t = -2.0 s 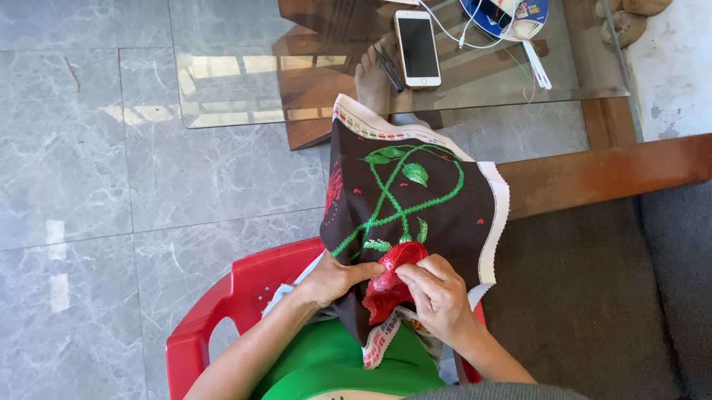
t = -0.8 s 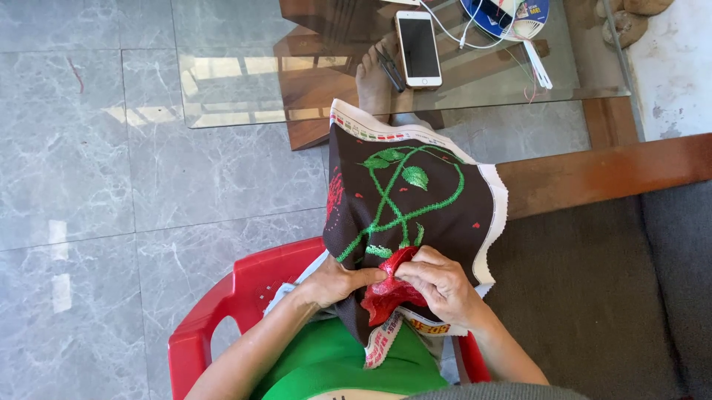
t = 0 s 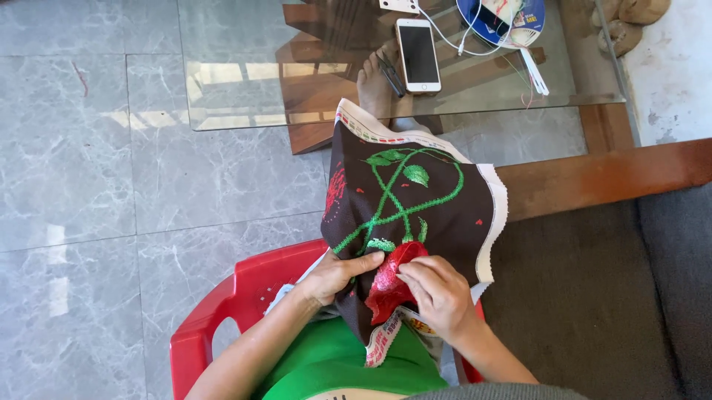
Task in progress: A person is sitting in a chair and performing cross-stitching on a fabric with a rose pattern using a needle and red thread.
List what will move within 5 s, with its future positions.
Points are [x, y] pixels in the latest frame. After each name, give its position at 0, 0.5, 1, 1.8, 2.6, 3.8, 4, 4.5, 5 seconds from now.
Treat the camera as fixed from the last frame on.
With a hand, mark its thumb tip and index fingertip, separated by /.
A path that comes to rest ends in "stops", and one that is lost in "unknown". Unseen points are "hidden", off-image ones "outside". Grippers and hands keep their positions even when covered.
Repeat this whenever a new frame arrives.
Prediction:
needle with red thread: [396, 274] [372, 298] [362, 343] [402, 275] [396, 272] stops
left hand: [383, 258]/[388, 240] [385, 262]/[387, 246] [383, 256]/[387, 240] [389, 272]/[394, 246] stops
right hand: [400, 274]/[402, 266] [375, 304]/[372, 297] [353, 399]/[358, 392] [419, 283]/[411, 275] [411, 277]/[402, 268] stops

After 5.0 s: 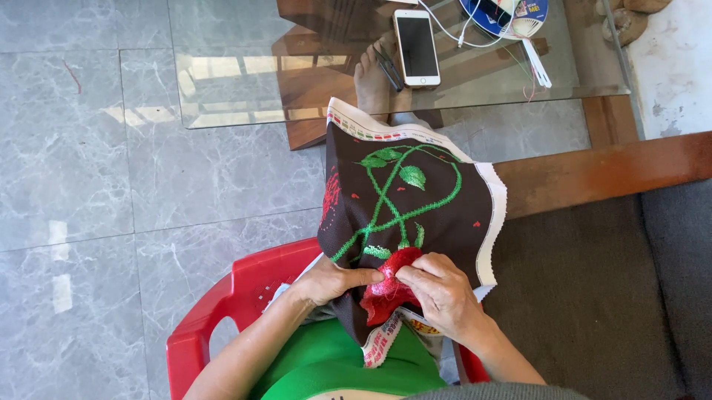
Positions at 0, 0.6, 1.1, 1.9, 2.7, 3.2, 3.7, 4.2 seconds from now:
needle with red thread: [394, 273] [392, 278] [396, 273] [396, 271] [394, 270] [395, 270] [385, 270] [369, 299]
left hand: [386, 276]/[392, 248] [384, 275]/[391, 250] [386, 275]/[391, 247] [385, 274]/[392, 247] [385, 270]/[392, 246] [381, 273]/[388, 252] [391, 272]/[391, 253] [389, 273]/[385, 263]
right hand: [404, 277]/[396, 272] [397, 281]/[394, 272] [408, 276]/[403, 269] [409, 274]/[402, 267] [405, 278]/[398, 267] [405, 278]/[401, 268] [397, 275]/[391, 267] [371, 310]/[372, 314]

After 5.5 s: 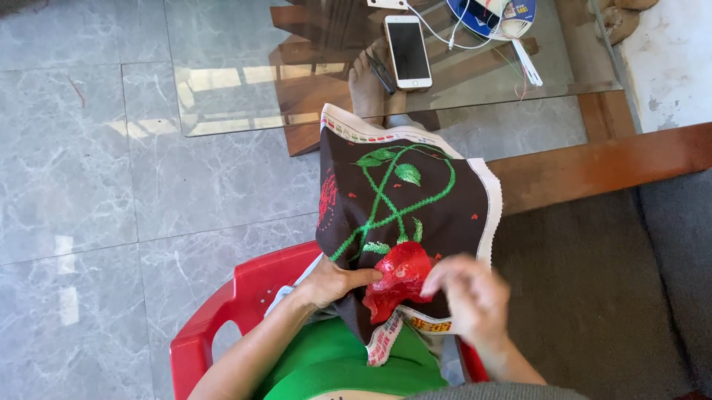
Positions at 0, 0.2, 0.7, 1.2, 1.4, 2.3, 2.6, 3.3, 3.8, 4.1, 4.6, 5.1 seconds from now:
needle with red thread: [427, 284] [452, 227] [451, 235] [425, 243] [412, 260] [392, 269] [391, 269] [391, 273] [396, 273] [390, 276] [396, 270] [378, 266]
left hand: [383, 272]/[388, 246] [387, 273]/[389, 246] [393, 273]/[392, 244] [390, 279]/[389, 245] [386, 265]/[385, 242] [381, 265]/[387, 246] [382, 264]/[388, 247] [382, 270]/[387, 249] [376, 259]/[384, 244] [374, 254]/[381, 243] stops
right hand: [448, 277]/[441, 274] [470, 230]/[465, 221] [464, 242]/[462, 232] [438, 253]/[428, 246] [425, 267]/[414, 262] [405, 273]/[396, 266] [407, 271]/[395, 265] [400, 275]/[393, 272] [404, 276]/[399, 271] [393, 278]/[396, 265] [398, 265]/[402, 269] [387, 266]/[383, 261]

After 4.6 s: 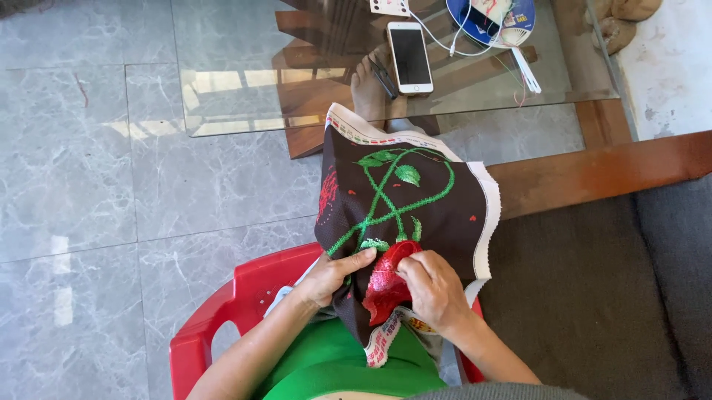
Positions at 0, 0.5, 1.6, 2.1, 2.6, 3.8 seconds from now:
needle with red thread: [396, 271] [379, 267] [360, 344] [369, 351] [397, 276] [393, 274]
left hand: [374, 254]/[380, 240] [376, 251]/[381, 241] [378, 257]/[382, 241] [384, 271]/[387, 241] [389, 274]/[394, 249] [386, 276]/[391, 249]
right hand: [398, 266]/[402, 270] [387, 267]/[383, 262] [358, 383]/[357, 385] [379, 352]/[369, 357] [408, 282]/[404, 272] [409, 281]/[397, 271]

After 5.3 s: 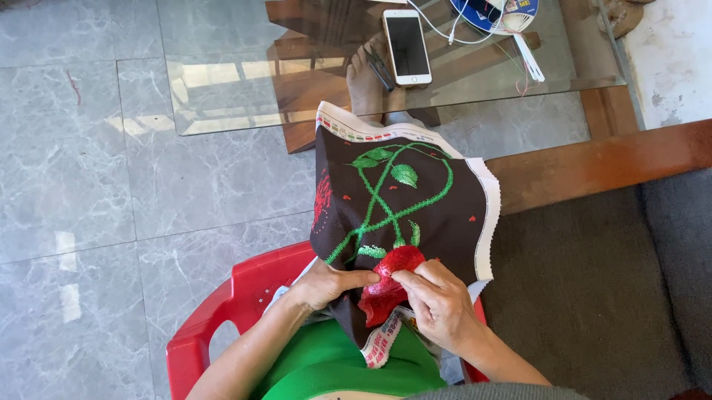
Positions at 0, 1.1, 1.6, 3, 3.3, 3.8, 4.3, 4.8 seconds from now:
needle with red thread: [390, 274] [390, 275] [395, 277] [396, 279] [393, 283] [383, 275] [394, 217] [421, 227]
left hand: [382, 276]/[387, 250] [381, 273]/[388, 247] [387, 275]/[386, 251] [389, 280]/[389, 264] [390, 279]/[393, 263] [387, 275]/[380, 268] [378, 266]/[380, 247] [384, 267]/[385, 249]
right hand: [411, 278]/[395, 272] [399, 280]/[394, 272] [405, 286]/[398, 276] [404, 288]/[399, 279] [397, 286]/[398, 281] [394, 271]/[390, 270] [398, 222]/[394, 230] [435, 229]/[424, 223]

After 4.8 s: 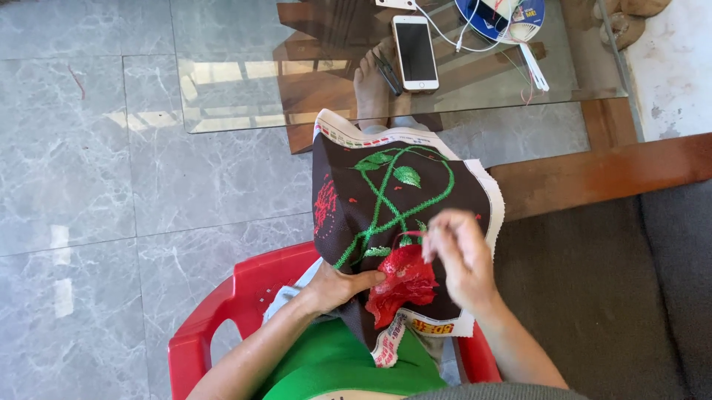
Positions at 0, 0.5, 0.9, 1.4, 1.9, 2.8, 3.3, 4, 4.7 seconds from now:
needle with red thread: [427, 231] [394, 274] [393, 273] [393, 275] [391, 283] [378, 281] [380, 279] [363, 322] [357, 339]
right hand: [442, 234]/[431, 227] [404, 283]/[398, 271] [407, 277]/[398, 269] [402, 277]/[396, 270] [391, 280]/[392, 282] [383, 274]/[385, 279] [390, 280]/[386, 276] [363, 330]/[361, 327] [347, 370]/[351, 363]

